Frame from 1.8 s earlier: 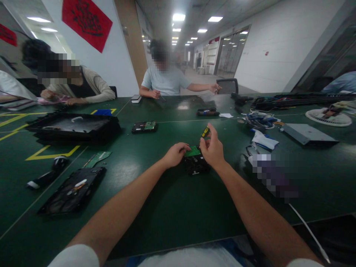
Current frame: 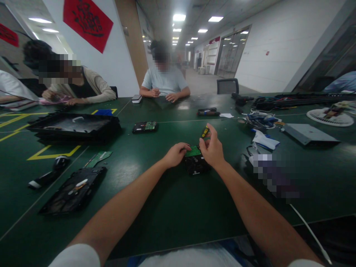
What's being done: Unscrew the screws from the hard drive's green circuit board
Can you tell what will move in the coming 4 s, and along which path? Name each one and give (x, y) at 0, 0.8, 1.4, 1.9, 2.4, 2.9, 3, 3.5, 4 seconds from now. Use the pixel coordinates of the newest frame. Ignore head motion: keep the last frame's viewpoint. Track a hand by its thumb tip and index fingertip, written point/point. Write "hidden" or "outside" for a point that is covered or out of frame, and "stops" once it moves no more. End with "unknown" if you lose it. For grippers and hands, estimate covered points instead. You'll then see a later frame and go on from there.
yellow and black screwdriver: (205, 133) (205, 134) (206, 133) (206, 133) (206, 135) (207, 134) (207, 134) (217, 139) (210, 151)
left hand: (185, 150)/(191, 150) (185, 150)/(191, 150) (185, 150)/(190, 150) (185, 150)/(190, 150) (185, 150)/(190, 150) (185, 150)/(191, 150) (185, 150)/(191, 150) (187, 150)/(191, 150) (193, 156)/(192, 149)
right hand: (201, 139)/(208, 124) (202, 139)/(208, 124) (204, 138)/(210, 123) (204, 138)/(209, 124) (203, 138)/(209, 124) (202, 138)/(209, 124) (202, 138)/(209, 125) (214, 138)/(215, 137) (203, 152)/(205, 155)

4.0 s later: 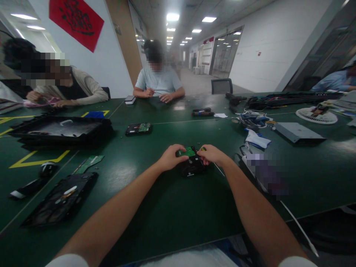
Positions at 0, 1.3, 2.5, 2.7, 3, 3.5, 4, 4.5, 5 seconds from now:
yellow and black screwdriver: (205, 151) (207, 146) (202, 144) (202, 144) (200, 147) stops
right hand: (197, 152)/(200, 155) (207, 147)/(205, 145) (201, 143)/(201, 144) (201, 144)/(201, 145) (196, 146)/(195, 147) (194, 148)/(194, 149) stops

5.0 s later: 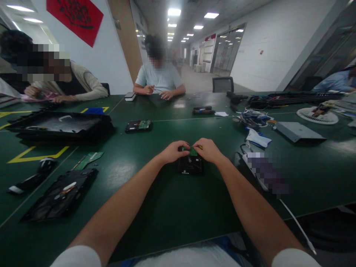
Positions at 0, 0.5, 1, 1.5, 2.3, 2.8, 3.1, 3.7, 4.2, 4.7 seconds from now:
yellow and black screwdriver: (200, 148) (204, 138) (205, 132) (203, 130) stops
right hand: (195, 147)/(193, 148) (203, 138)/(200, 134) (202, 133)/(203, 125) (199, 134)/(205, 120) (199, 135)/(203, 121) (200, 136)/(201, 122) (200, 136)/(202, 122) (199, 136)/(200, 122) (198, 135)/(202, 121) (199, 135)/(203, 120)

